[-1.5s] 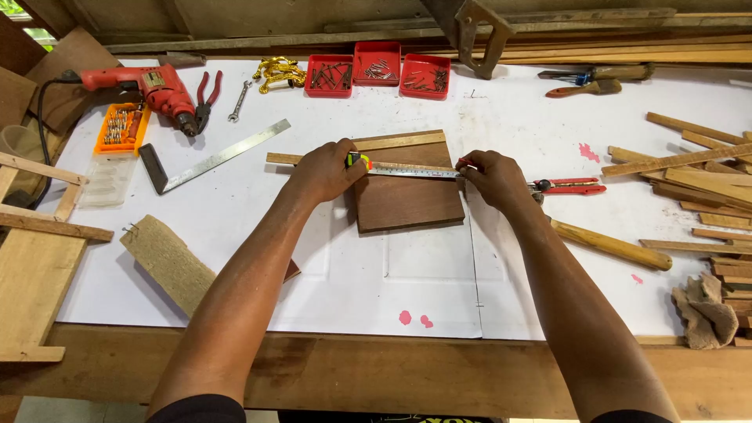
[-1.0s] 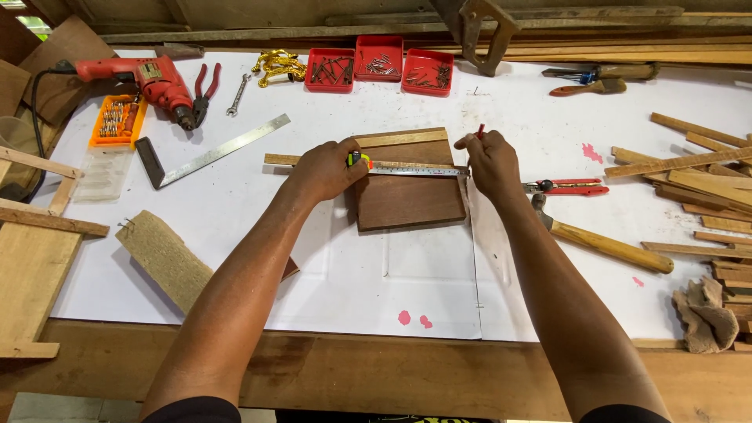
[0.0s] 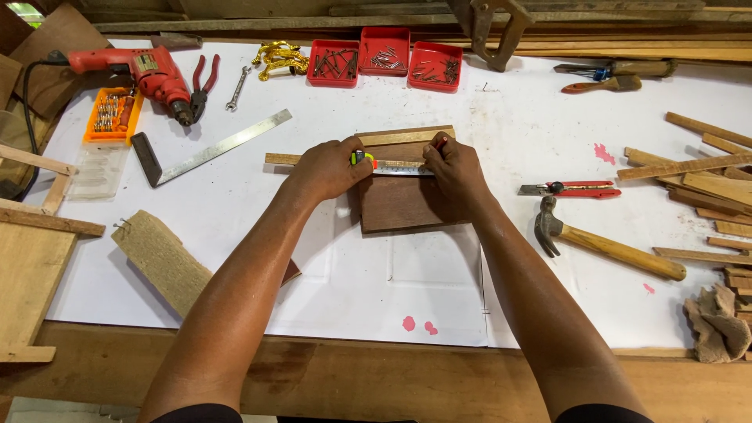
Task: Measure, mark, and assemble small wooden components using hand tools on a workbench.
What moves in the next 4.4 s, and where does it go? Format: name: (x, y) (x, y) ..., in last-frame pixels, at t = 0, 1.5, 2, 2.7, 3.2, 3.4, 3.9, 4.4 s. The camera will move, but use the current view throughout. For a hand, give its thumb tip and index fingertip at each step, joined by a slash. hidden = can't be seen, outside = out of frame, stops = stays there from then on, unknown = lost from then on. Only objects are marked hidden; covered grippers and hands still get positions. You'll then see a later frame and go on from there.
black and neon-green tape measure: (361, 159) (367, 162) (332, 175) (379, 175) (359, 162) (353, 164) (348, 162) (344, 162)
red pencil: (441, 145) (452, 138) hidden hidden (478, 159) (483, 148) (492, 116) (440, 132)
long thin wooden strip: (369, 163) (377, 165) (372, 171) (412, 171) (423, 170) (422, 171) (416, 172) (408, 167)
left hand: (372, 164)/(358, 150) (375, 163)/(363, 153) (337, 176)/(327, 167) (386, 177)/(373, 162) (361, 158)/(353, 156) (354, 159)/(347, 156) (348, 156)/(342, 153) (347, 161)/(338, 153)
right hand: (424, 146)/(430, 156) (435, 134)/(429, 133) (392, 184)/(395, 164) (446, 176)/(443, 169) (483, 148)/(470, 136) (487, 146)/(480, 125) (484, 124)/(475, 121) (430, 141)/(426, 141)

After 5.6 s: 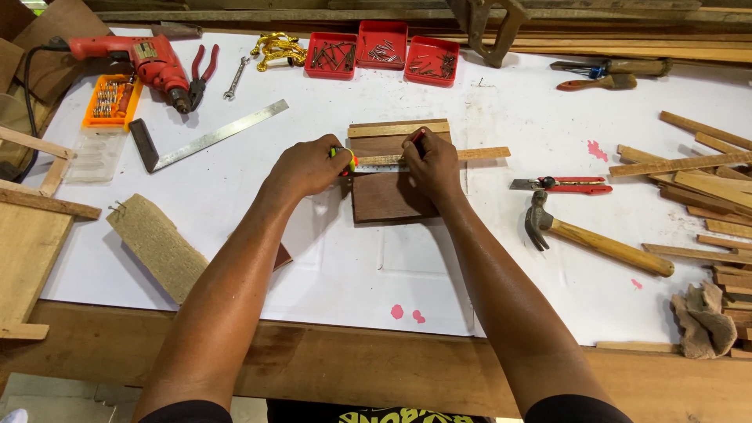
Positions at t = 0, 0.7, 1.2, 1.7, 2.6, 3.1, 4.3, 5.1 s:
black and neon-green tape measure: (341, 160) (341, 162) (341, 163) (343, 164) (284, 170) (283, 172) (285, 191) (273, 207)
red pencil: (418, 139) (418, 138) (416, 141) (419, 140) (404, 122) (367, 140) (331, 182) (299, 200)
long thin wooden strip: (403, 159) (400, 160) (399, 162) (400, 163) (397, 165) (394, 165) (395, 173) (398, 170)
left hand: (344, 156)/(337, 154) (347, 155)/(335, 156) (348, 157)/(336, 157) (349, 157)/(336, 156) (274, 155)/(279, 158) (277, 160)/(279, 162) (283, 176)/(290, 182) (288, 218)/(279, 208)
right hand: (405, 141)/(408, 147) (407, 138)/(409, 144) (404, 146)/(408, 151) (410, 142)/(408, 148) (395, 125)/(394, 130) (355, 149)/(358, 148) (332, 185)/(334, 186) (302, 201)/(306, 199)

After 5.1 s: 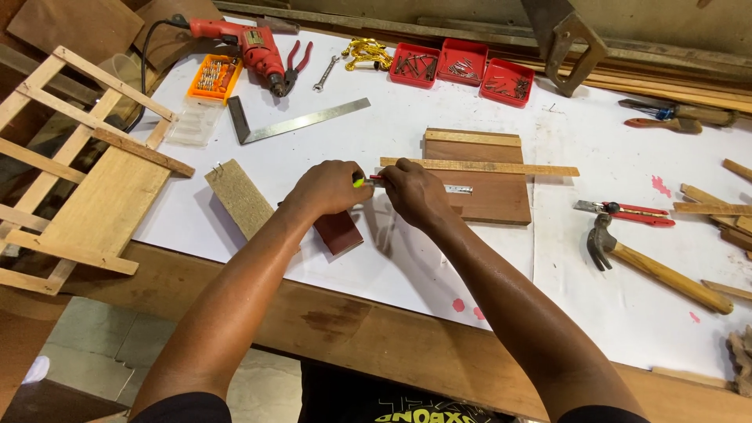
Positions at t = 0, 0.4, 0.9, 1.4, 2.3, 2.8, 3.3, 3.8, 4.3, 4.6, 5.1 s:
black and neon-green tape measure: (357, 180) (364, 185) (376, 181) (369, 181) (357, 181) stops
red pencil: (376, 179) (376, 179) (387, 162) (384, 173) (376, 164) stops
left hand: (368, 192)/(357, 184) (373, 197)/(359, 189) (387, 189)/(378, 164) (385, 185)/(380, 170) (451, 167)/(453, 129) (480, 170)/(471, 130) (479, 170)/(473, 131) (478, 165)/(471, 131) (477, 165)/(469, 129) (465, 164)/(449, 111) (261, 124)/(260, 106)
right hand: (383, 179)/(385, 178) (384, 181)/(383, 178) (395, 175)/(394, 157) (393, 175)/(396, 175) (482, 164)/(486, 153) (486, 168)/(495, 143) (489, 166)/(494, 145) (492, 165)/(494, 145) (490, 166)/(494, 144) (467, 162)/(476, 138) (291, 134)/(281, 106)

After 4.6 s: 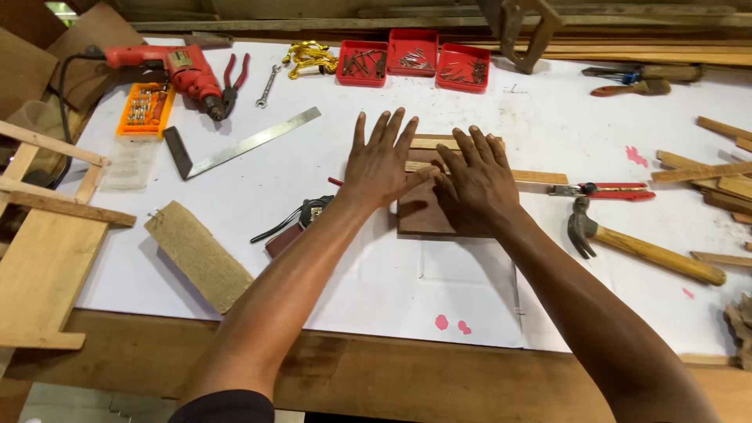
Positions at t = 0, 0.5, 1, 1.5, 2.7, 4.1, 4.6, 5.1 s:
red pencil: (336, 182) (336, 182) (336, 182) (336, 182) (336, 182) (336, 182) (336, 182) (352, 182)
long thin wooden strip: (468, 172) (468, 172) (468, 172) (468, 172) (462, 170) (451, 179) (449, 183) (462, 179)
steel try square with dark handle: (234, 150) (234, 150) (229, 153) (263, 142) (473, 158) (491, 158) (488, 158) (495, 153)
left hand: (437, 175)/(413, 118) (206, 157)/(202, 136) (183, 175)/(196, 156) (209, 179)/(225, 153) (460, 207)/(455, 188) (479, 209)/(482, 193) (469, 211)/(474, 177) (360, 197)/(358, 185)
right hand: (439, 173)/(445, 144) (240, 164)/(224, 135) (228, 149)/(237, 144) (267, 143)/(258, 137) (512, 177)/(510, 170) (516, 188)/(513, 182) (490, 187)/(494, 170) (378, 196)/(367, 192)

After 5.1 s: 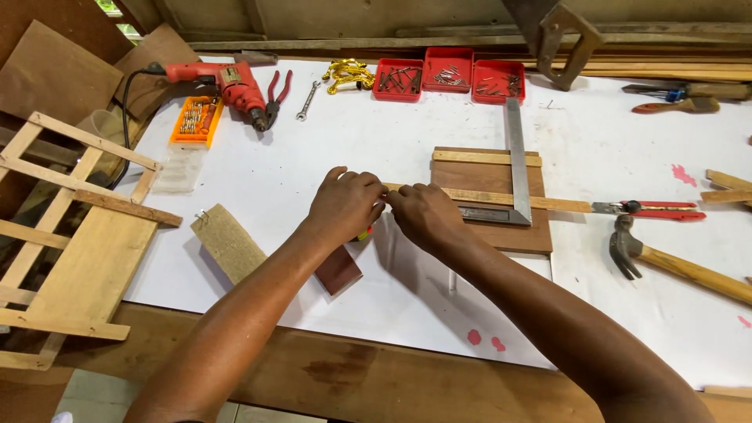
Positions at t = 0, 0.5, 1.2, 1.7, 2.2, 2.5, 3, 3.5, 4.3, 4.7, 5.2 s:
red pencil: (379, 193) (391, 192) (521, 186) (552, 176) (536, 177) (537, 175) (531, 175) (530, 175) (506, 200) hidden hidden
long thin wooden strip: (484, 197) (484, 197) (484, 197) (484, 197) (484, 197) (484, 197) (484, 197) (484, 197) (473, 195) (506, 189) (505, 187)
steel try square with dark handle: (518, 174) (518, 174) (518, 174) (522, 171) (520, 168) (516, 162) (517, 161) (514, 161) (496, 167) (486, 165) (487, 164)
left hand: (381, 207)/(380, 195) (383, 204)/(389, 183) (526, 185)/(525, 175) (516, 232)/(521, 188) (511, 218)/(508, 197) (514, 215)/(507, 195) (510, 212)/(508, 194) (509, 213)/(506, 194) (491, 217)/(489, 203) (482, 214)/(481, 202) (481, 212)/(479, 196)
right hand: (399, 206)/(389, 202) (397, 210)/(394, 207) (546, 196)/(541, 189) (543, 186)/(547, 184) (529, 183)/(529, 187) (528, 181)/(527, 184) (527, 180)/(526, 185) (523, 184)/(524, 190) (512, 201)/(513, 185) (548, 197)/(545, 196) (512, 193)/(515, 182)

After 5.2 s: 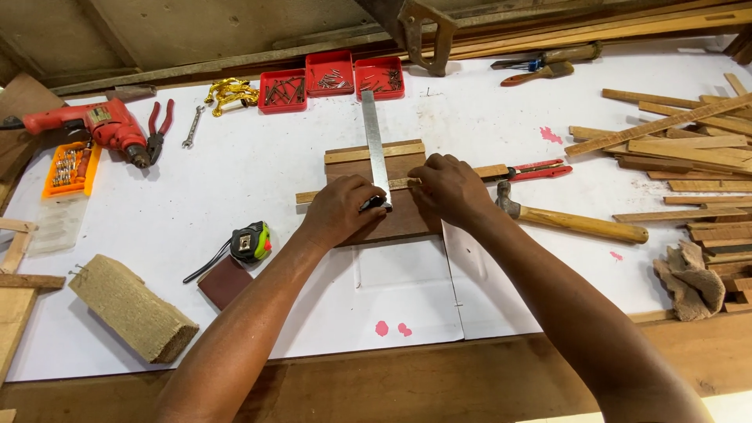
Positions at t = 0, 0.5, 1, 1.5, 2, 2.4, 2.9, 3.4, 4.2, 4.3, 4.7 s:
red pencil: hidden hidden hidden hidden (416, 172) (410, 176) (405, 178) (430, 158) (377, 177) (376, 174) (375, 171)
long thin wooden strip: (402, 183) (401, 183) (401, 183) (400, 183) (400, 184) (400, 184) (401, 183) (419, 176) stops
steel try square with dark handle: (378, 165) (387, 159) (383, 158) (384, 157) (384, 157) (383, 157) (378, 157) (357, 164) (348, 161) stops
left hand: (384, 212)/(380, 197) (396, 206)/(387, 187) (391, 205)/(384, 187) (392, 205)/(386, 188) (392, 206)/(386, 188) (392, 205)/(385, 189) (387, 206)/(382, 189) (365, 210)/(361, 199) stops
right hand: (410, 188)/(412, 177) (408, 187)/(409, 180) (410, 188)/(408, 181) (410, 189)/(407, 182) (403, 172)/(406, 175) (398, 178)/(403, 177) (401, 181)/(403, 170) (429, 179)/(427, 174) (383, 164)/(377, 163) (388, 166)/(374, 160) (381, 163)/(378, 158)

